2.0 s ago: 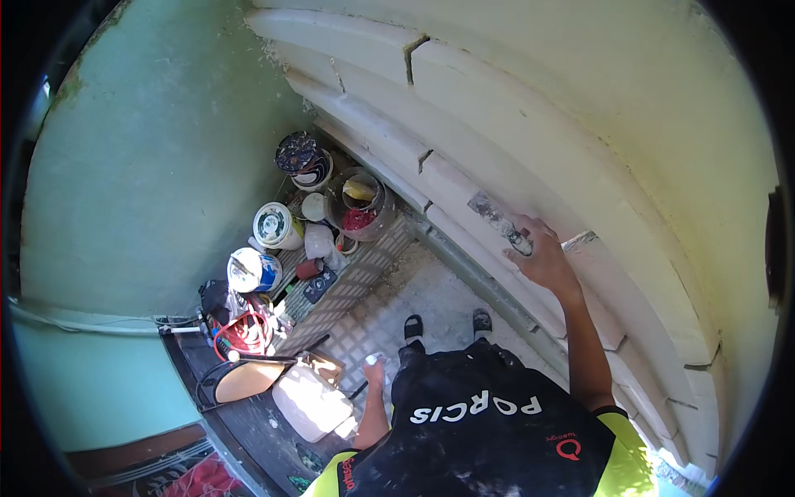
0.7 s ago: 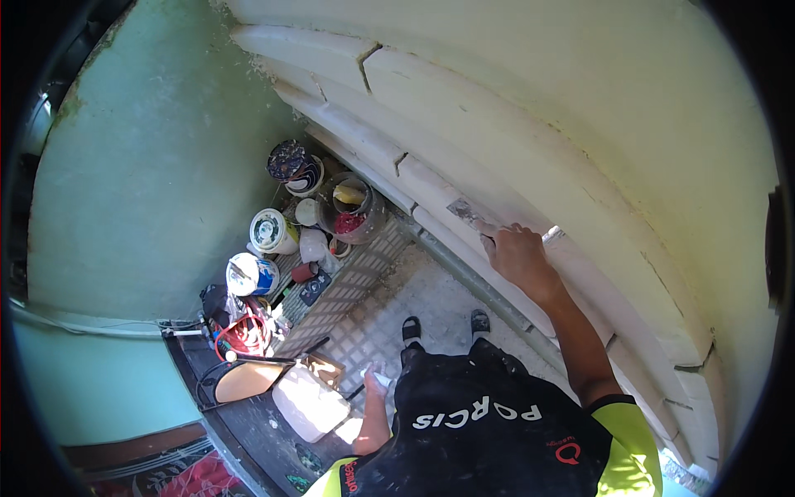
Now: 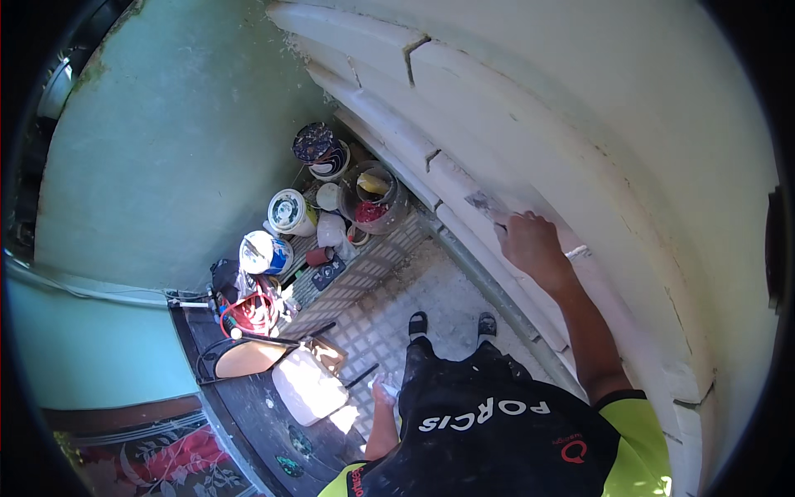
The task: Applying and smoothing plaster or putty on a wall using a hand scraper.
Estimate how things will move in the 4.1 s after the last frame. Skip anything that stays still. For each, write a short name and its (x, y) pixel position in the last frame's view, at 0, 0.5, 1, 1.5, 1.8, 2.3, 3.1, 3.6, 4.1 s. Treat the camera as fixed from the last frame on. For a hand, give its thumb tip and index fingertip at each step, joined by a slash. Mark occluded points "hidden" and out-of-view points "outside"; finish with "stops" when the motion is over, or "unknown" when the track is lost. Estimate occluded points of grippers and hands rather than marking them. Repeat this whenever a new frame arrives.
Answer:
metal putty scraper with black handle: (496, 216) (489, 210) (489, 217) (473, 206) (479, 205) (471, 185) (579, 378) (577, 341) (569, 317)
short white plastic pipe: (385, 388) (376, 371) (365, 367) (347, 341) (347, 353) (348, 345) (470, 281) (380, 223) (366, 315)
left hand: (380, 374)/(374, 371) (371, 357)/(368, 354) (362, 353)/(359, 351) (347, 326)/(344, 323) (342, 337)/(340, 335) (341, 336)/(338, 330) (470, 277)/(499, 256) (382, 228)/(384, 193) (372, 320)/(366, 294)
right hand: (500, 228)/(499, 222) (497, 230)/(493, 212) (499, 240)/(494, 222) (475, 223)/(474, 205) (483, 221)/(483, 203) (479, 207)/(477, 192) (564, 403)/(585, 384) (573, 366)/(581, 350) (572, 338)/(579, 328)

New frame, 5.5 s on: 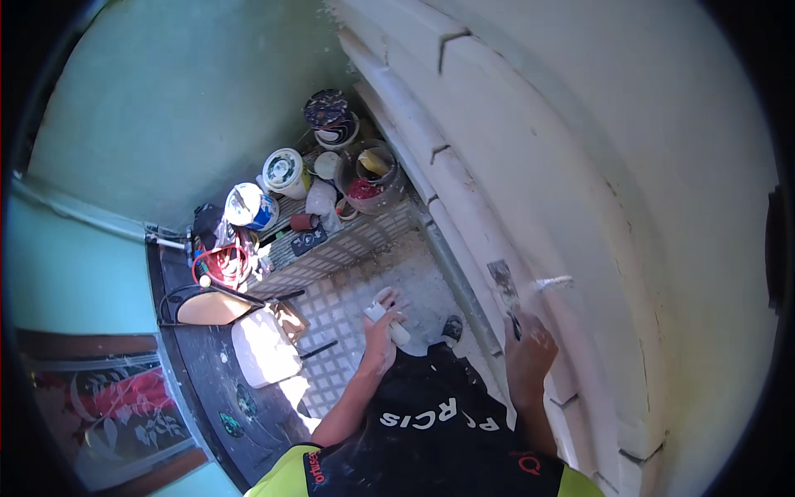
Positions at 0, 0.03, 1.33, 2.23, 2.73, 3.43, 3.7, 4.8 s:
metal putty scraper with black handle: (509, 299) (510, 300) (425, 130) (419, 122) (405, 105) (372, 74) (365, 55) (370, 57)
short white plastic pipe: (388, 323) (385, 325) (303, 249) (297, 248) (291, 252) (288, 260) (285, 271) (246, 51)
left hand: (396, 314)/(390, 293) (393, 314)/(386, 293) (304, 236)/(305, 221) (301, 234)/(295, 226) (292, 236)/(286, 230) (288, 246)/(283, 240) (288, 254)/(280, 251) (239, 39)/(238, 27)
right hand: (508, 320)/(514, 309) (508, 317)/(514, 307) (431, 148)/(438, 144) (416, 131)/(425, 127) (406, 114)/(415, 108) (376, 84)/(383, 83) (367, 60)/(372, 63) (375, 56)/(379, 59)

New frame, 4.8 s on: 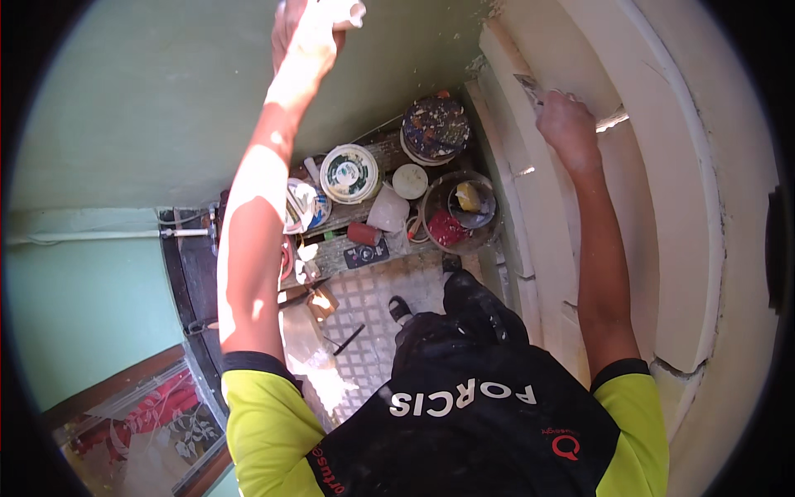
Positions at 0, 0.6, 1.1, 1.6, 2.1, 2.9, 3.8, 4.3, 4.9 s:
metal putty scraper with black handle: (539, 98) (531, 96) (539, 103) (529, 77) (529, 74) (538, 53) (513, 45) (509, 35) (509, 44)
short white plastic pipe: (338, 15) outside outside outside outside outside outside stops
right hand: (548, 104)/(549, 105) (538, 112)/(537, 112) (545, 121)/(547, 121) (535, 101)/(538, 99) (527, 80)/(529, 79) (521, 63)/(526, 59) (513, 59)/(516, 62) (502, 49)/(508, 52) (503, 51)/(512, 56)

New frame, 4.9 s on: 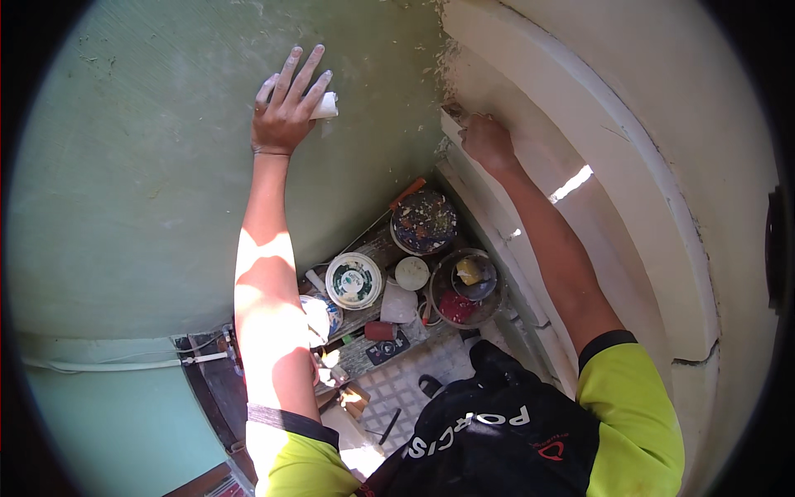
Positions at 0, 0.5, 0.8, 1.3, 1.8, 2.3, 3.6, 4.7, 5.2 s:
metal putty scraper with black handle: (463, 121) (463, 123) (431, 146) (426, 136) (454, 109) (462, 133) (440, 183) (575, 290) (553, 234)
short white plastic pipe: (306, 106) (307, 103) (298, 108) (298, 109) (306, 102) (300, 109) (297, 112) (394, 426) (388, 421)
left hand: (321, 88)/(326, 78) (321, 87)/(325, 74) (312, 92)/(314, 80) (313, 86)/(317, 72) (321, 87)/(323, 75) (319, 89)/(321, 79) (315, 94)/(315, 84) (397, 429)/(394, 424) (393, 420)/(389, 414)
right hand: (460, 130)/(469, 131) (465, 135)/(469, 138) (432, 161)/(442, 159) (441, 149)/(451, 149) (453, 121)/(462, 124) (461, 143)/(461, 138) (439, 199)/(439, 194) (569, 307)/(574, 289) (546, 245)/(549, 241)

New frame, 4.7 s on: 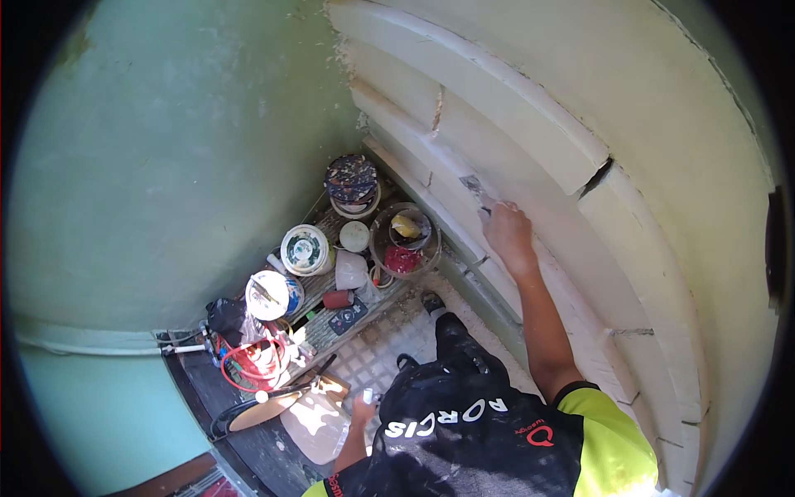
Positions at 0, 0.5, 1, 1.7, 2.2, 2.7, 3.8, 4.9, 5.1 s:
metal putty scraper with black handle: (483, 199) (451, 158) (444, 154) (478, 205) (572, 323) (583, 309) (589, 352) stops
short white plastic pipe: (368, 396) (363, 394) (359, 389) (370, 315) (368, 339) (398, 367) (508, 263) (486, 254) (504, 252)
left hand: (371, 398)/(368, 395) (367, 392)/(363, 387) (364, 381)/(359, 377) (377, 309)/(380, 307) (384, 338)/(385, 335) (416, 367)/(416, 352) (506, 276)/(521, 240) (490, 260)/(504, 226) (500, 260)/(514, 227)
right hand: (481, 215)/(483, 200) (447, 168)/(451, 166) (443, 175)/(443, 164) (483, 232)/(483, 210) (575, 341)/(584, 327) (586, 324)/(592, 313) (599, 364)/(601, 348) (600, 370)/(605, 357) (597, 371)/(602, 357)

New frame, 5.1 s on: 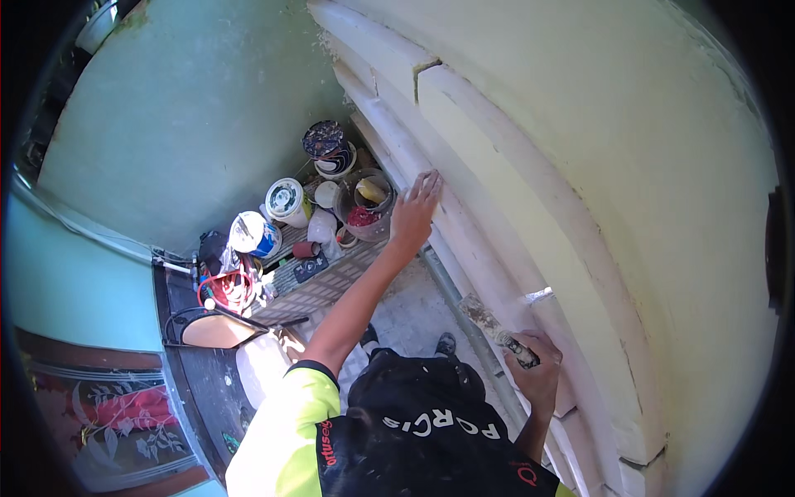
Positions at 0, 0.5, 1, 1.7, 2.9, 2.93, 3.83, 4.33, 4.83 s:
metal putty scraper with black handle: (499, 333) (508, 331) (487, 284) (456, 235) (440, 329) (445, 332) (501, 367) (497, 375) (506, 445)
short white plastic pipe: (425, 204) (392, 209) (391, 267) (360, 298) (422, 221) (419, 219) (462, 296) (452, 272) (477, 388)
left hand: (422, 213)/(435, 179) (395, 223)/(403, 188) (389, 272)/(393, 240) (362, 307)/(362, 278) (418, 227)/(440, 196) (417, 229)/(439, 198) (457, 303)/(496, 296) (444, 270)/(478, 248) (475, 378)/(505, 381)
right hand: (506, 354)/(514, 336) (512, 352)/(523, 338) (488, 304)/(498, 294) (455, 253)/(465, 248) (428, 346)/(443, 344) (433, 348)/(449, 346) (492, 389)/(512, 381) (483, 397)/(502, 391) (484, 460)/(503, 457)

